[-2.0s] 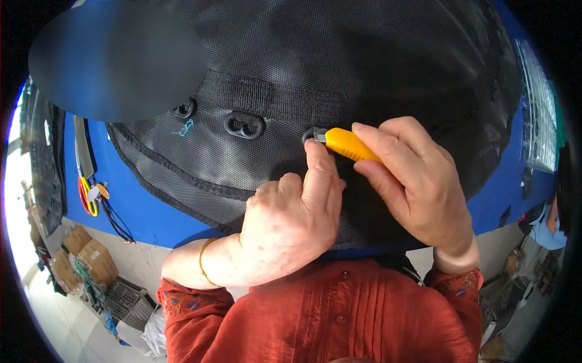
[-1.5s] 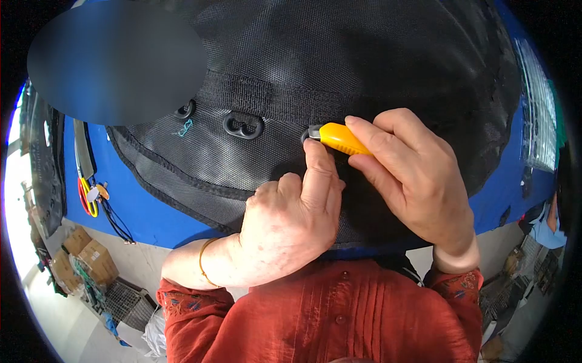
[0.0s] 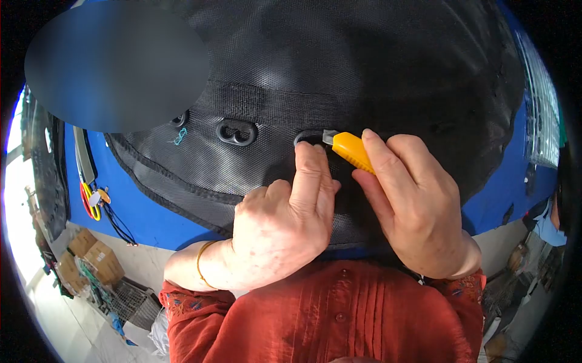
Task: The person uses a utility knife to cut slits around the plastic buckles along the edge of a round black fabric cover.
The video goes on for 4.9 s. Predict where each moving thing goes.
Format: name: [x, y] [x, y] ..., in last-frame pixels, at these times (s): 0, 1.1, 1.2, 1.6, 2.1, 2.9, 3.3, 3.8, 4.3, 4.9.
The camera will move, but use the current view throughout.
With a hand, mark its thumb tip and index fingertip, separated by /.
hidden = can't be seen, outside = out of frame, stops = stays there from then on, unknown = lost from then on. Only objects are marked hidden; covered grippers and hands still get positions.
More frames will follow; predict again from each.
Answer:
yellow utility knife: [357, 153] [388, 91] [389, 89] [387, 89] [393, 94] [389, 84] [391, 84] [389, 87] [390, 94] [376, 72]
left hand: [321, 188]/[316, 152] [324, 170]/[312, 159] [319, 168]/[313, 159] [264, 102]/[261, 99] [271, 94]/[266, 91] [289, 92]/[275, 84] [295, 94]/[280, 82] [295, 101]/[279, 93] [283, 104]/[273, 91] [277, 97]/[260, 88]
right hand: [370, 178]/[367, 137] [396, 106]/[399, 77] [393, 105]/[400, 76] [390, 101]/[404, 68] [414, 86]/[409, 75] [404, 83]/[404, 76] [408, 83]/[407, 77] [408, 85]/[408, 81] [372, 109]/[399, 83] [372, 96]/[388, 73]

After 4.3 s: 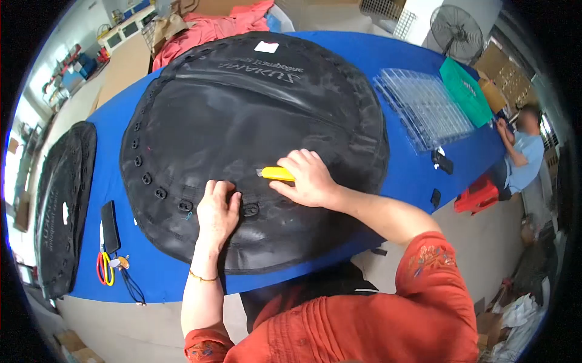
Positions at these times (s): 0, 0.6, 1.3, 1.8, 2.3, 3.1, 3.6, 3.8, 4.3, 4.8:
yellow utility knife: [280, 174] [272, 168] [279, 157] [267, 186] stops
left hand: [236, 194]/[231, 188] [234, 192]/[226, 189] [235, 192]/[227, 190] [287, 231]/[283, 231] [392, 258]/[396, 228] [456, 210]/[456, 215] [456, 245]/[454, 262] [442, 275]/[440, 284] [359, 345]/[355, 342] [388, 295]/[381, 292]
right hand: [275, 185]/[282, 168] [274, 180]/[278, 166] [284, 165]/[286, 153] [274, 193]/[276, 180] stops

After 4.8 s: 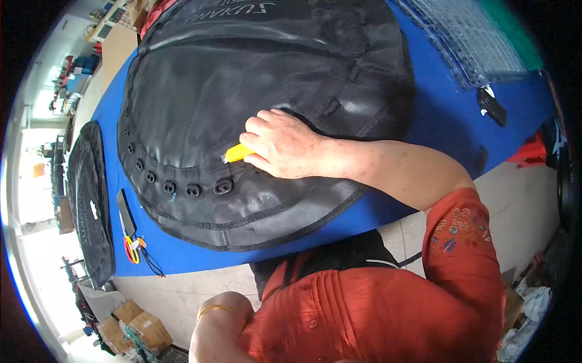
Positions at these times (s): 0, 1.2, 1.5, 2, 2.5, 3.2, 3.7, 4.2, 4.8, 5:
yellow utility knife: [240, 152] [240, 152] [241, 147] [243, 148] [240, 145] [242, 169] [243, 174] [242, 178] [242, 173] [242, 172]
left hand: [328, 350]/[332, 335] [295, 322]/[300, 309] [285, 306]/[286, 304] [241, 206]/[224, 184] [246, 205]/[229, 184] stops
right hand: [249, 161]/[250, 145] [250, 160]/[250, 144] [249, 155]/[248, 140] [251, 155]/[240, 137] [251, 154]/[237, 136] [254, 173]/[238, 159] [255, 178]/[240, 164] [257, 181]/[238, 167] [253, 176]/[241, 163] [252, 175]/[241, 162]

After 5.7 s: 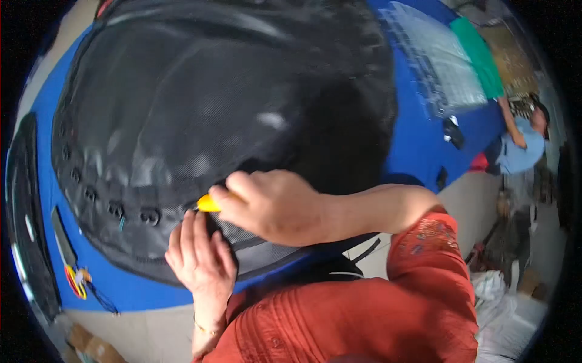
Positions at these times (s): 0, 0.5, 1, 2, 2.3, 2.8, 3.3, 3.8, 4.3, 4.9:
yellow utility knife: [211, 203] [206, 203] [199, 202] [210, 208] [214, 203] [219, 199] [219, 202] stops
right hand: [233, 213]/[218, 193] [227, 211]/[221, 193] [217, 212]/[215, 196] [230, 219]/[216, 200] [233, 210]/[211, 192] [233, 204]/[215, 188] stops

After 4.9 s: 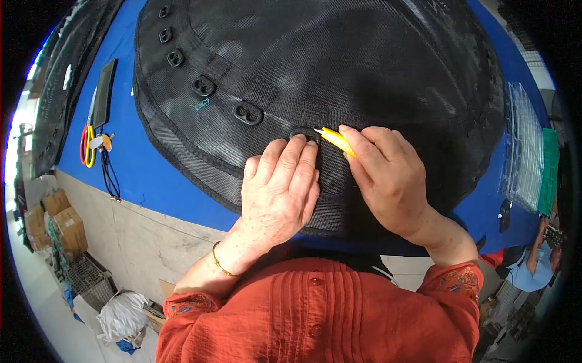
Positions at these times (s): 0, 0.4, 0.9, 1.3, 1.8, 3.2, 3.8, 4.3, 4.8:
yellow utility knife: [338, 141] [337, 140] [335, 139] [334, 139] [334, 139] [335, 138] [339, 139] [345, 139] [355, 132]
right hand: [353, 154]/[346, 129] [356, 152]/[345, 127] [355, 156]/[346, 127] [356, 153]/[345, 129] [358, 151]/[346, 128] [359, 152]/[345, 127] [359, 156]/[348, 127] [357, 151]/[351, 126] [364, 148]/[360, 124]

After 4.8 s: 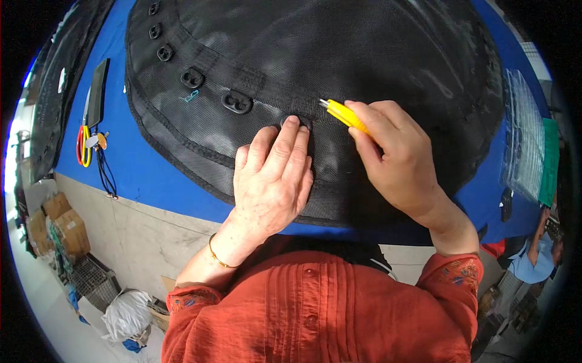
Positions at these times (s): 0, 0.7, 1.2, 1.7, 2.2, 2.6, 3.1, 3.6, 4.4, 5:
yellow utility knife: [346, 116] [327, 125] [338, 120] [350, 149] [347, 154] [349, 150] [341, 148] [344, 154] [337, 146] [338, 143]
left hand: [304, 162]/[304, 126] [307, 164]/[307, 126] [305, 162]/[305, 125] [303, 156]/[302, 130] [299, 151]/[301, 136] [288, 147]/[288, 135] [290, 151]/[292, 140] [293, 149]/[294, 134] stops
right hand: [356, 132]/[351, 107] [353, 135]/[336, 112] [350, 133]/[345, 105] [352, 157]/[353, 129] [345, 166]/[351, 132] [349, 169]/[351, 138] [346, 168]/[346, 135] [342, 169]/[344, 134] [336, 159]/[338, 126] [343, 154]/[335, 122]

